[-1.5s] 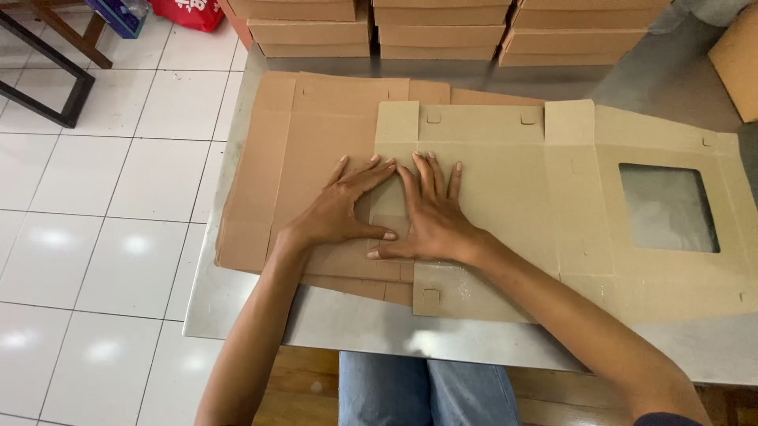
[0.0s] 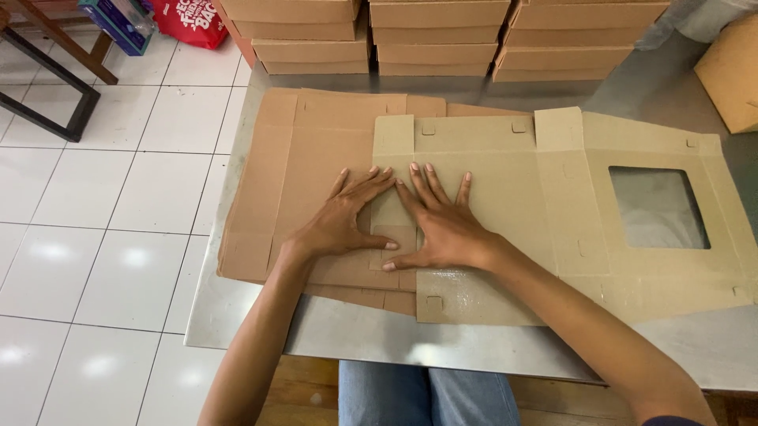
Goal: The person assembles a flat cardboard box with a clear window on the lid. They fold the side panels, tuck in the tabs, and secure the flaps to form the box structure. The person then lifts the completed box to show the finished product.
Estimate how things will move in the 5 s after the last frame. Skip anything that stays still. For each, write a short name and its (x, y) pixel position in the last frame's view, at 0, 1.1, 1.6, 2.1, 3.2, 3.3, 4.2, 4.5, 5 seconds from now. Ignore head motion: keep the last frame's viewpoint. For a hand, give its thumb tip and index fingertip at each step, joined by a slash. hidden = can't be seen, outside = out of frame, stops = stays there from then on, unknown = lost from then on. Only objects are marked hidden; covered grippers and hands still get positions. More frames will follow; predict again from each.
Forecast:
left hand: (396, 252)/(397, 180) (398, 253)/(399, 182) (396, 253)/(399, 183) (396, 182)/(388, 140) (416, 235)/(406, 182) stops
right hand: (382, 272)/(397, 184) (403, 272)/(401, 183) (384, 274)/(400, 188) (377, 273)/(401, 187) (425, 224)/(428, 205) (431, 201)/(429, 190) (425, 163)/(425, 155) (415, 161)/(428, 155) (399, 162)/(427, 158)

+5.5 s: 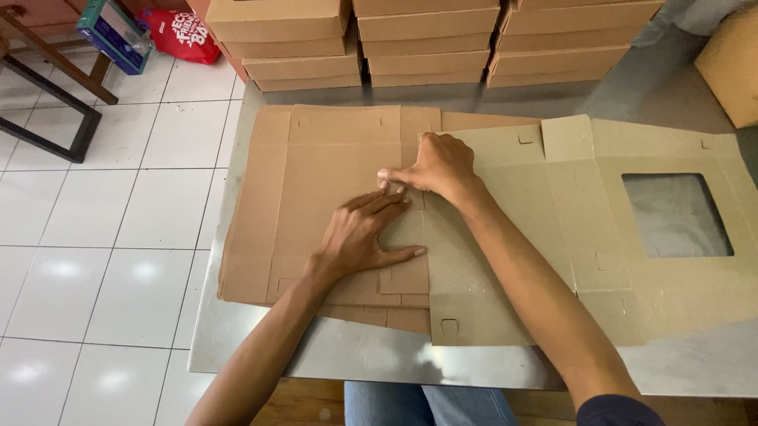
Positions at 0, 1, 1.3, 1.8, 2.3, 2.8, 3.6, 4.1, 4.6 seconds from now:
flat cardboard box blank with clear window: (576, 226) (575, 226) (576, 228) (575, 228) (574, 228) (567, 237) (561, 247) (559, 246) (561, 236)
left hand: (422, 251)/(411, 203) (422, 252)/(411, 204) (423, 252)/(411, 204) (422, 252)/(409, 204) (423, 252)/(410, 204) (424, 283)/(428, 280) (396, 325)/(379, 277) (394, 337)/(391, 277) (364, 292)/(369, 213)
right hand: (379, 176)/(421, 166) (397, 175)/(424, 164) (376, 176)/(424, 157) (388, 176)/(423, 162) (414, 176)/(423, 165) (411, 172)/(418, 164) (370, 176)/(375, 129) (368, 152)/(376, 152) (436, 223)/(435, 159)

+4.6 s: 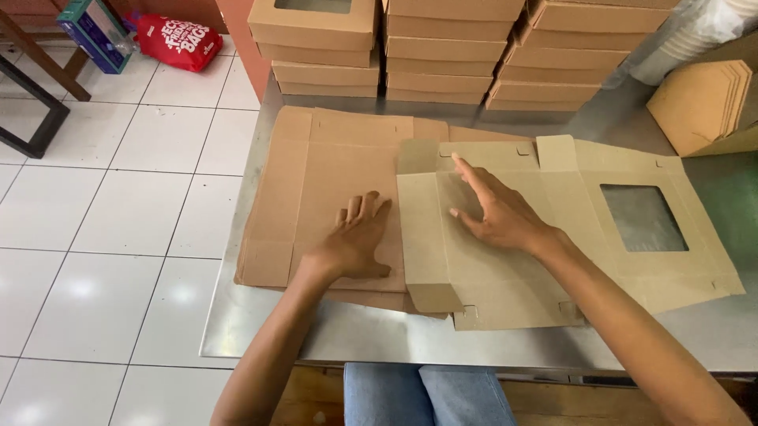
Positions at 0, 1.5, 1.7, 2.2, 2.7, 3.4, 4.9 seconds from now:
flat cardboard box blank with clear window: (565, 226) (607, 229) (604, 229) (591, 227) (576, 219) (583, 216) (583, 224)
left hand: (384, 279)/(389, 208) (457, 257)/(462, 196) (446, 256)/(474, 206) (436, 262)/(459, 224) (455, 265)/(466, 223) (474, 271)/(451, 182) (450, 260)/(442, 178)
right hand: (456, 215)/(455, 161) (455, 243)/(455, 204) (454, 244)/(452, 223) (453, 146)/(468, 185) (434, 176)/(420, 176) (469, 179)/(453, 148) (486, 295)/(473, 293)

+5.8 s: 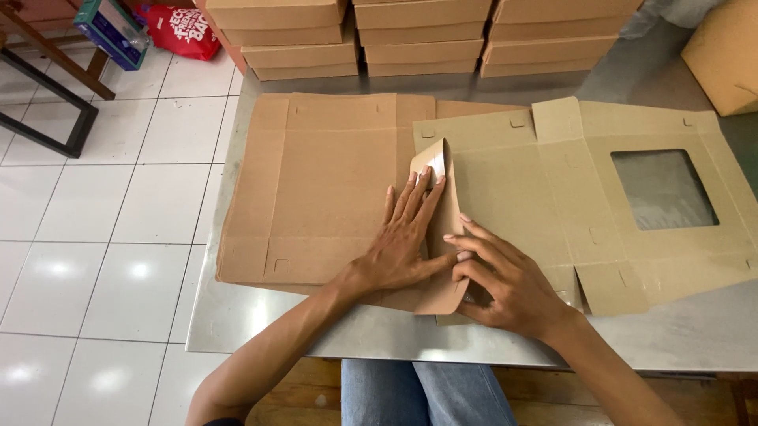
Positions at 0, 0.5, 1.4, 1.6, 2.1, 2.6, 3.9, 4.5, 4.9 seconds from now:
left hand: (461, 262)/(446, 179) (447, 221)/(451, 188) (436, 259)/(441, 184) (433, 258)/(437, 176) (439, 257)/(442, 177) stops
right hand: (444, 300)/(457, 280) (455, 265)/(479, 254) (433, 266)/(439, 188) (428, 254)/(428, 178) (444, 259)/(440, 172) (452, 277)/(445, 177) (439, 278)/(442, 190) (451, 276)/(445, 190) (443, 277)/(443, 190)

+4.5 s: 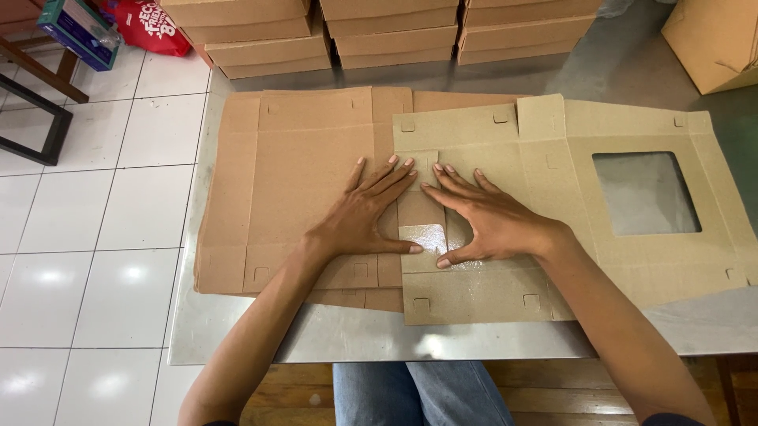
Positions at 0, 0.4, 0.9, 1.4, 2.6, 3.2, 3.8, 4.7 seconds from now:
right hand: (433, 274)/(424, 185) (425, 275)/(422, 185) (403, 276)/(419, 188) (416, 275)/(420, 189) (407, 270)/(416, 191) (406, 155)/(439, 149) (430, 155)/(435, 145) (426, 153)/(439, 141)

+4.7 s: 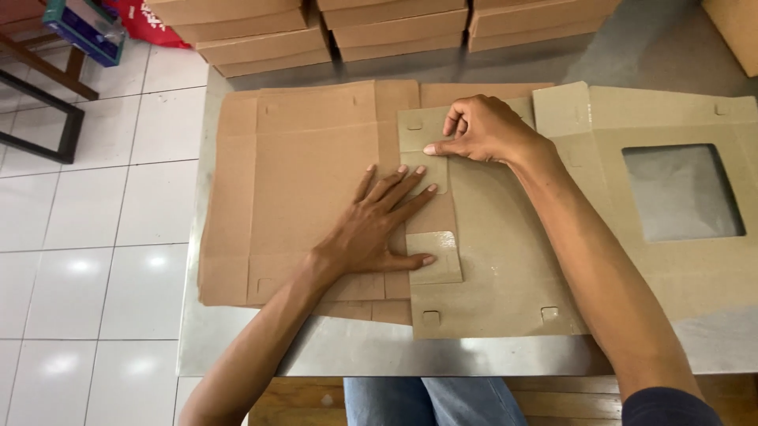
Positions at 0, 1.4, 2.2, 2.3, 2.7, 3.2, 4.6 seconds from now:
flat cardboard box blank with clear window: (578, 206) (578, 208) (580, 209) (581, 209) (581, 210) (582, 216) (576, 231)
left hand: (431, 262)/(437, 188) (431, 262)/(435, 190) (433, 265)/(436, 191) (432, 264)/(435, 191) (433, 263)/(435, 189) (433, 263)/(435, 191) (390, 182)/(382, 151)
right hand: (436, 154)/(451, 140) (452, 156)/(472, 142) (407, 155)/(437, 145) (407, 153)/(437, 145) (444, 160)/(466, 153) (454, 275)/(460, 190) (372, 329)/(387, 302)

